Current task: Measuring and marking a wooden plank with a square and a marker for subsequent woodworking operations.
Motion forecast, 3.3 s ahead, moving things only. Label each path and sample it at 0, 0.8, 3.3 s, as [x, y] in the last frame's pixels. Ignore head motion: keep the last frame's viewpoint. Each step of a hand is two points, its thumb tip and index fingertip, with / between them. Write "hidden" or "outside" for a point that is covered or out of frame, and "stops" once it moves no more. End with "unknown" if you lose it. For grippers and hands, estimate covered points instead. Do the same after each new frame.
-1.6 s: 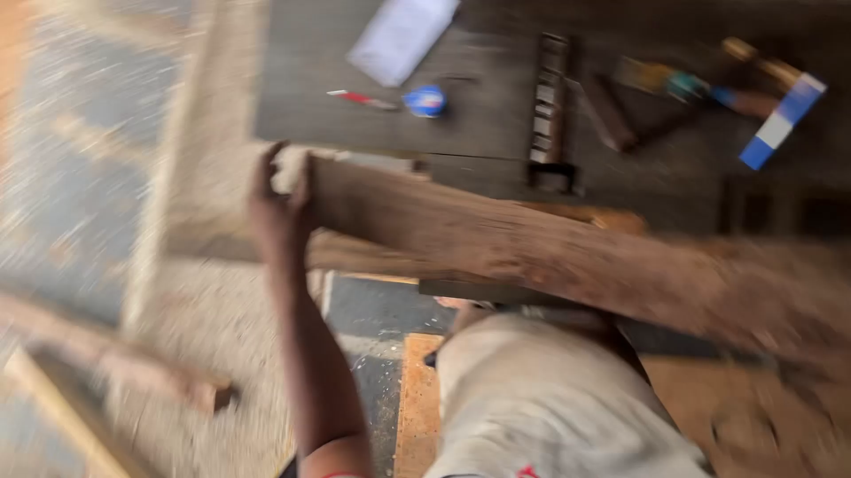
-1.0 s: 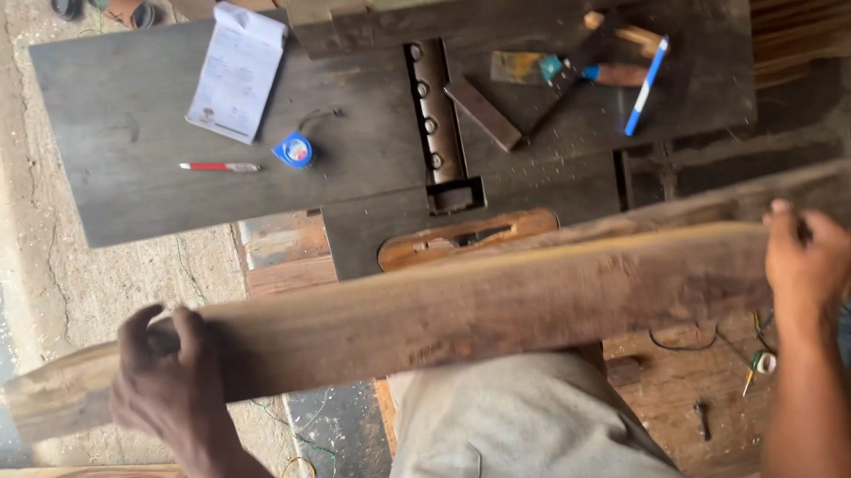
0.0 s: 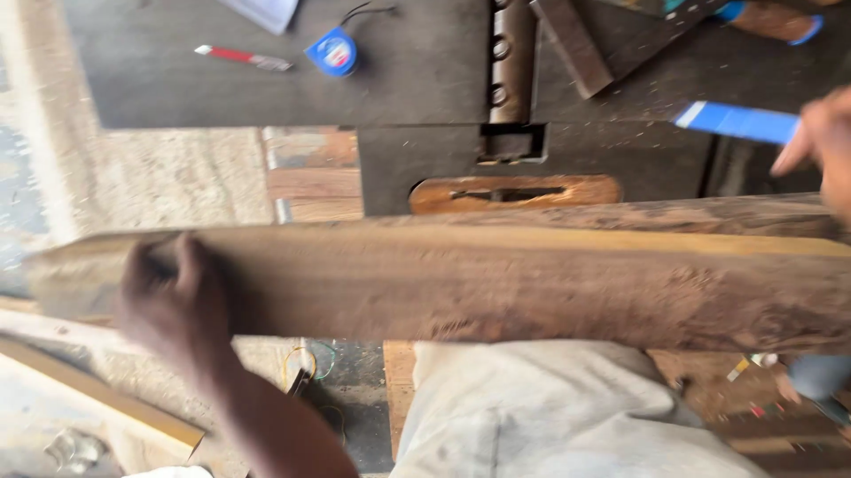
shorter reddish-brown wooden plank: [519, 285] [462, 233] [563, 254]
blue and white marker: [758, 125] outside hidden
left hand: [190, 247]/[180, 256] [151, 190]/[154, 222] [178, 273]/[177, 285]
right hand: [803, 130]/[813, 119] [494, 302]/[501, 294] unknown

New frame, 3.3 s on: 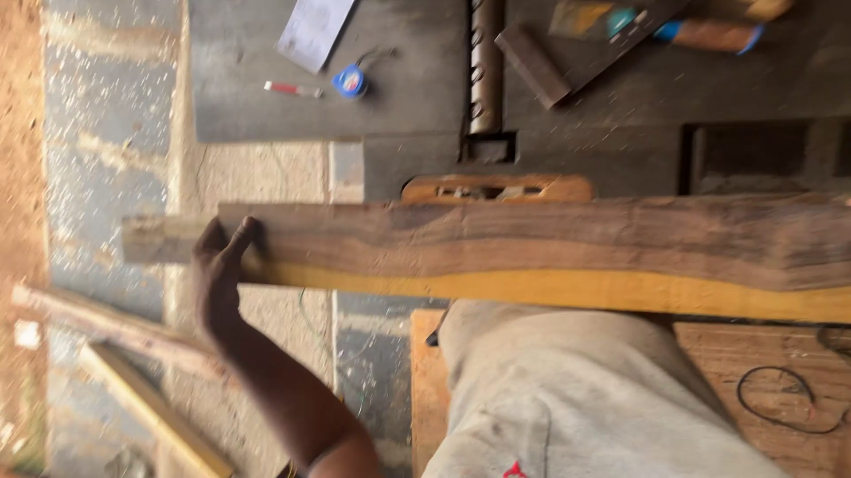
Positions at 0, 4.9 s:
shorter reddish-brown wooden plank: [545, 252] [492, 138]
left hand: [247, 217]/[245, 231] [350, 113]/[349, 153]

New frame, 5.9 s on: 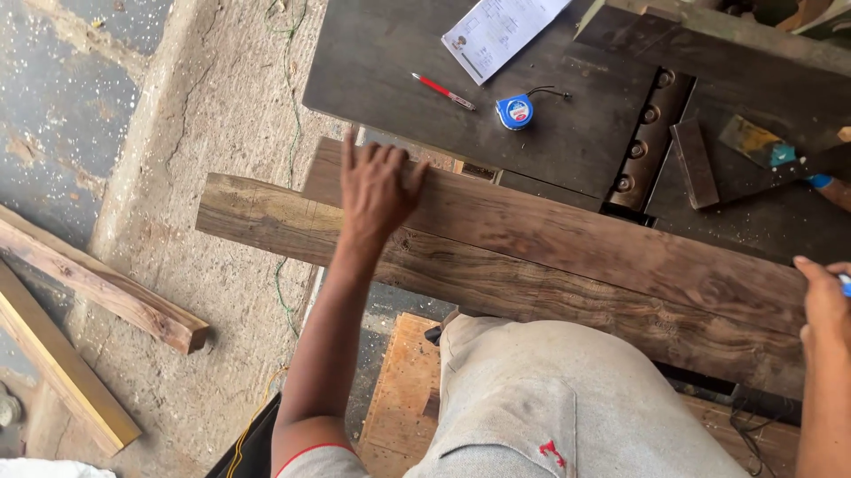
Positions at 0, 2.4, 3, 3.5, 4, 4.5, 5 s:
shorter reddish-brown wooden plank: [558, 242] [600, 223] [558, 222] [539, 217] [537, 219] [535, 217] [527, 216]
blue and white marker: [843, 283] hidden [808, 318] [790, 324] [782, 320] [773, 319] [774, 320]
left hand: [430, 166]/[404, 158] [591, 206]/[576, 173] [550, 184]/[537, 157] [568, 231]/[545, 171] [551, 242]/[537, 174] [267, 107]/[237, 114] [224, 114]/[246, 151]

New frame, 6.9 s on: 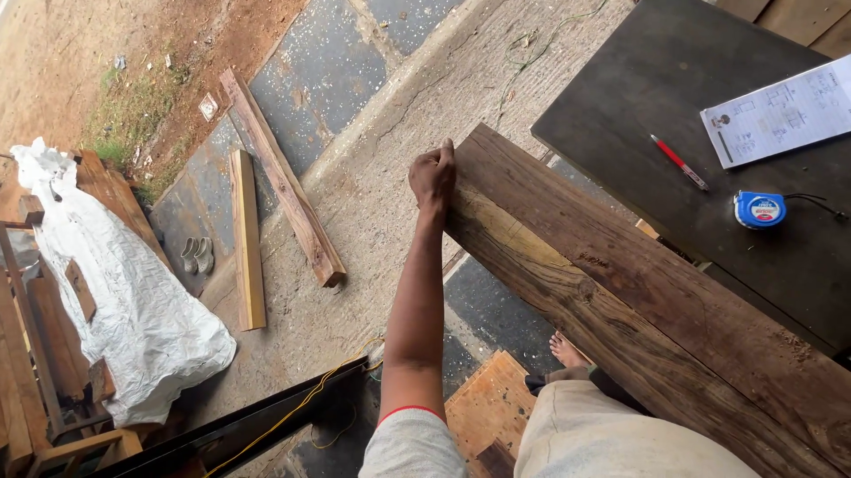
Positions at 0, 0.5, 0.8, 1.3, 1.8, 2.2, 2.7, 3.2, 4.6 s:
shorter reddish-brown wooden plank: [672, 292] [660, 277] [661, 295] [645, 295] [635, 314] [631, 318] [704, 319] [704, 319] [751, 307]
metal try square: outside outside outside outside outside outside outside outside [528, 145]
left hand: [447, 141]/[446, 174] [442, 127]/[453, 148] [471, 135]/[452, 167] [445, 122]/[430, 158] [703, 360]/[699, 299] [700, 383]/[711, 324] [755, 423]/[804, 370] outside [517, 151]/[489, 167]

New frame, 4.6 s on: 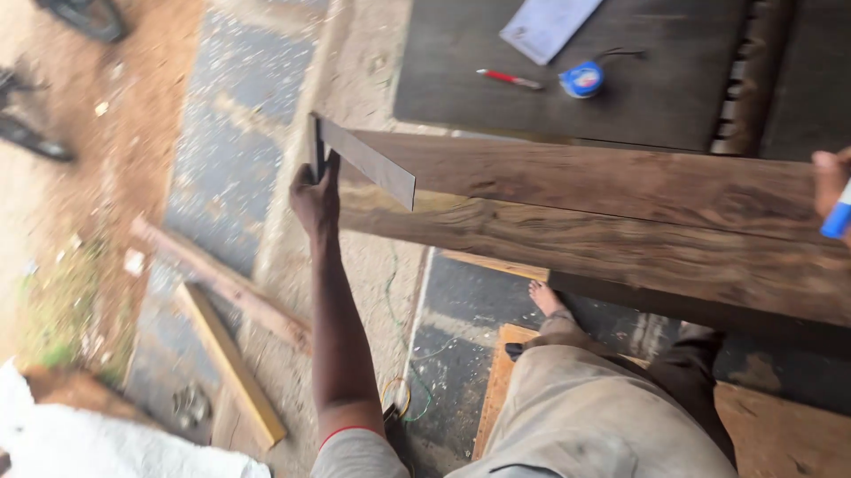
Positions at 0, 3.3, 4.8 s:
shorter reddish-brown wooden plank: [578, 179] [610, 134] [631, 118]
longer dark-grained wooden plank: [652, 255] [661, 224] [722, 208]
blue and white marker: [839, 212] outside [808, 142]
metal try square: [348, 149] [345, 160] [645, 176]
left hand: [341, 157]/[330, 181] [362, 182]/[365, 193] [564, 232]/[649, 222]
right hand: [776, 162]/[785, 169] outside [789, 105]/[814, 100]

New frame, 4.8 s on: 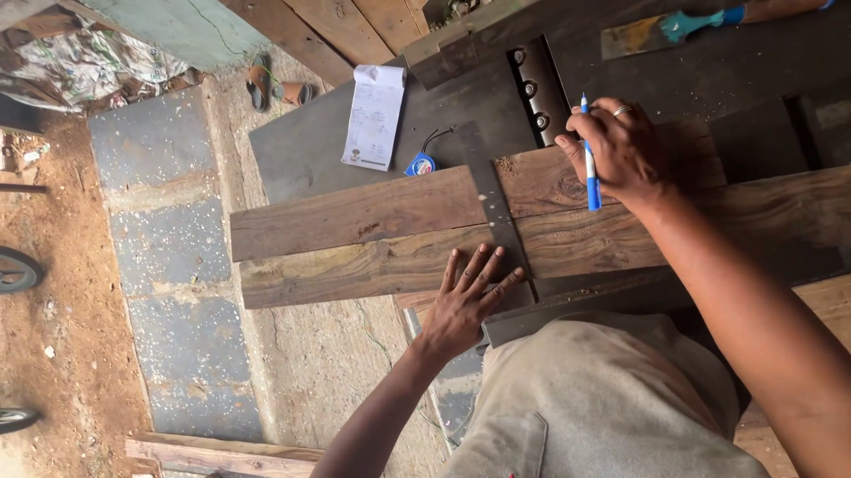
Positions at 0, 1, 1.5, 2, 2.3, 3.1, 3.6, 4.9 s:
shorter reddish-brown wooden plank: [465, 195] [477, 193] [491, 188] [487, 185] [472, 189] [474, 187] [463, 192] [467, 156]
blue and white marker: [589, 157] [601, 270] [600, 175] [596, 177] [596, 178] [599, 177] [597, 181] [606, 173]
metal try square: [503, 232] [507, 220] [433, 242] [466, 169] [495, 193] [498, 191] [460, 198] [419, 213]
blue tape measure: [422, 166] [422, 166] [422, 166] [422, 166] hidden hidden hidden [426, 122]
left hand: [471, 307]/[523, 271] [470, 294]/[514, 272] [379, 273]/[374, 261] [415, 129]/[412, 129] [452, 151]/[450, 137] [471, 163]/[457, 127] [426, 163]/[416, 141] [441, 134]/[434, 106]
right hand: [558, 141]/[573, 127] [547, 270]/[571, 234] [555, 183]/[587, 152] [554, 185]/[581, 151] [557, 184]/[581, 150] [567, 168]/[581, 154] [571, 166]/[578, 148] [555, 162]/[572, 146]

